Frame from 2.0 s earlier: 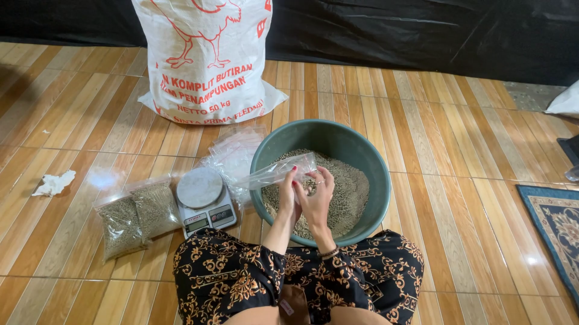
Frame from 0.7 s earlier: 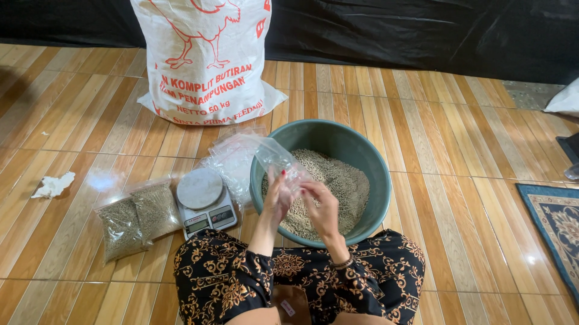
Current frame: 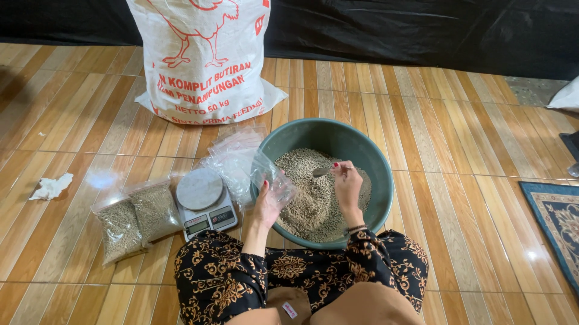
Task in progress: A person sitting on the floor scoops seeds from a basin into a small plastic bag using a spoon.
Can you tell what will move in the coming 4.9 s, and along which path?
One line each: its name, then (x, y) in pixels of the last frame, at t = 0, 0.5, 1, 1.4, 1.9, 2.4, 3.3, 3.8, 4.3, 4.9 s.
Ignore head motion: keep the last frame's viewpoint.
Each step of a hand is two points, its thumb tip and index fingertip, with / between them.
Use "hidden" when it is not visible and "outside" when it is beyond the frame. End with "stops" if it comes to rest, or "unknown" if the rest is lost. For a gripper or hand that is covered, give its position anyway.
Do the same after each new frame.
metal spoon: (329, 170) (318, 187) (330, 184) (330, 175) (330, 183) (322, 174) (327, 182) (329, 180) (356, 184) (353, 184)
left hand: (265, 176)/(277, 169) (260, 175)/(278, 171) (261, 174)/(273, 170) (257, 175)/(273, 169) (257, 174)/(275, 170) (256, 174)/(276, 169) (253, 175)/(272, 171) (255, 176)/(263, 170) stops
right hand: (337, 165)/(334, 168) (322, 181)/(319, 184) (335, 176)/(329, 184) (334, 165)/(326, 174) (334, 178)/(326, 185) (327, 166)/(323, 173) (329, 174)/(322, 180) (328, 175)/(321, 183) (362, 164)/(361, 173) (360, 168)/(356, 177)

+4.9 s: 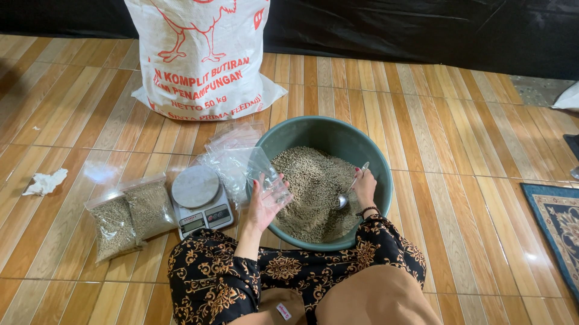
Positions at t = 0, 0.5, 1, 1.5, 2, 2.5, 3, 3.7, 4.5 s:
metal spoon: (352, 186) (355, 185) (351, 177) (353, 179) (350, 177) (344, 180) (350, 177) (350, 168) (351, 168)
left hand: (254, 175)/(263, 171) (255, 175)/(264, 169) (257, 174)/(265, 170) (258, 175)/(265, 169) (258, 175)/(267, 170) (255, 162)/(282, 162) (261, 163)/(281, 170) (273, 164)/(296, 166) (263, 167)/(284, 170)
right hand: (359, 170)/(355, 178) (365, 172)/(359, 180) (354, 168)/(347, 174) (363, 164)/(358, 172) (359, 163)/(352, 173) (353, 169)/(346, 177) (370, 164)/(358, 171) (372, 152)/(357, 160) (375, 167)/(363, 168)

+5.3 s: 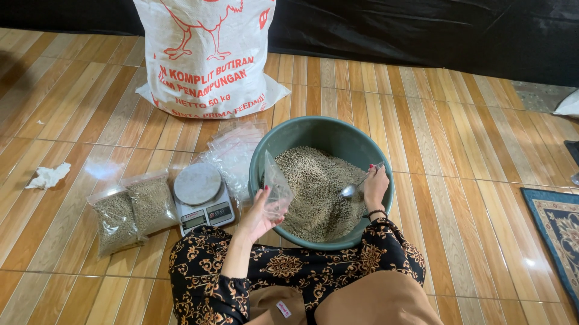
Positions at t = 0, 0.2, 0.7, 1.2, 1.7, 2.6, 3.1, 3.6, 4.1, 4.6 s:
small clear plastic bag: (276, 186) (263, 180) (261, 173) (278, 155) (283, 175) (280, 161) (282, 160) (287, 162) (290, 160) (287, 168)
metal spoon: (361, 181) (358, 182) (348, 178) (344, 181) (345, 182) (345, 180) (346, 173) (331, 146) (308, 148) (347, 182)
left hand: (269, 183)/(266, 188) (272, 192)/(254, 184) (247, 188)/(242, 176) (265, 162)/(269, 152) (267, 179)/(264, 184) (270, 173)/(272, 173) (280, 176)/(281, 176) (286, 174)/(286, 174) (284, 175)/(283, 175) (286, 183)/(261, 153)
right hand: (373, 165)/(367, 172) (368, 164)/(364, 170) (356, 164)/(354, 168) (353, 168)/(349, 174) (356, 171)/(350, 176) (361, 170)/(354, 175) (365, 162)/(356, 167) (356, 129)/(344, 138) (316, 141)/(312, 143) (356, 164)/(353, 170)

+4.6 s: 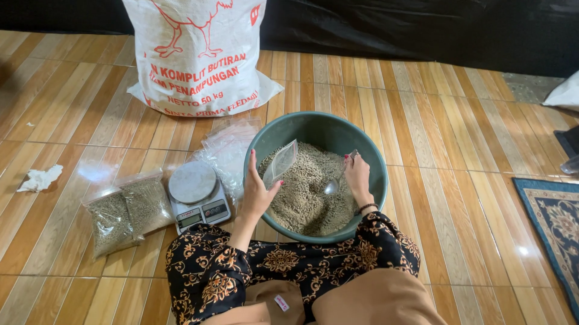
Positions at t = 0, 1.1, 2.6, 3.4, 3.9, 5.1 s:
metal spoon: (341, 175) (328, 169) (319, 135) (348, 161) (346, 170) (335, 174)
left hand: (281, 178)/(254, 148) (275, 189)/(263, 161) (273, 186)/(264, 161) stops
right hand: (350, 157)/(347, 163) (336, 152)/(331, 162) (340, 112)/(329, 120) (357, 141)/(353, 146) (363, 170)/(361, 172) (349, 169)/(343, 171)

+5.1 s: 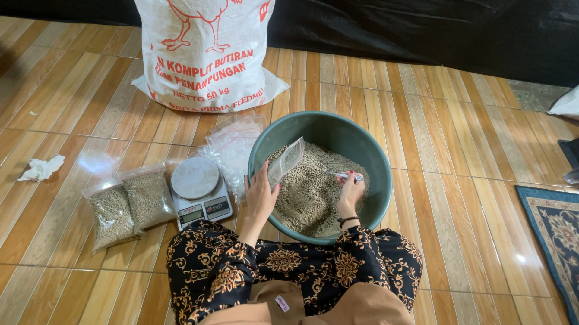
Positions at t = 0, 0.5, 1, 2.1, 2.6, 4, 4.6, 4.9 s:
small clear plastic bag: (287, 160) (280, 142) (298, 155) (290, 174) (275, 183) (284, 194) (278, 187) (278, 184)
metal spoon: (339, 175) (339, 179) (331, 179) (311, 170) (299, 184) (316, 194) (321, 214) (329, 219)
left hand: (277, 183)/(268, 160) (274, 147)/(274, 145) (290, 138)/(298, 143) (273, 170)/(296, 180) (243, 159)/(268, 164) (262, 166)/(270, 169) (253, 168)/(264, 166) (248, 168)/(266, 165)
right hand: (354, 171)/(348, 173) (356, 176)/(352, 177) (334, 173)/(331, 178) (298, 172)/(292, 171) (297, 193)/(290, 168) (297, 189)/(292, 184) (294, 204)/(290, 194) (285, 214)/(280, 172)

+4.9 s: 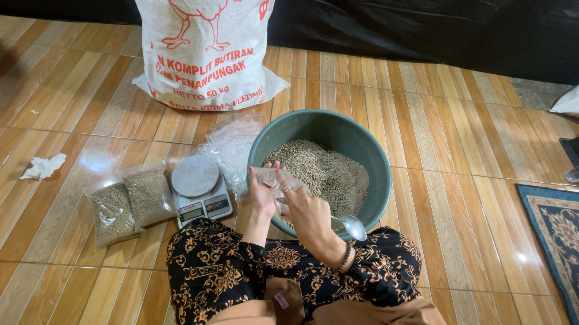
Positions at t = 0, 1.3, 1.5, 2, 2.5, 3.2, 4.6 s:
small clear plastic bag: (279, 182) (277, 184) (279, 182) (283, 180) (287, 172) (290, 164) (274, 161)
metal spoon: (329, 217) (345, 185) (339, 184) (334, 186) (345, 181) (361, 152) (340, 170)
right hand: (285, 212)/(281, 170) (359, 192)/(356, 191) (354, 190)/(353, 191) (348, 183)/(343, 185) (373, 173)/(353, 179) (401, 136)/(379, 152) (357, 172)/(353, 172)

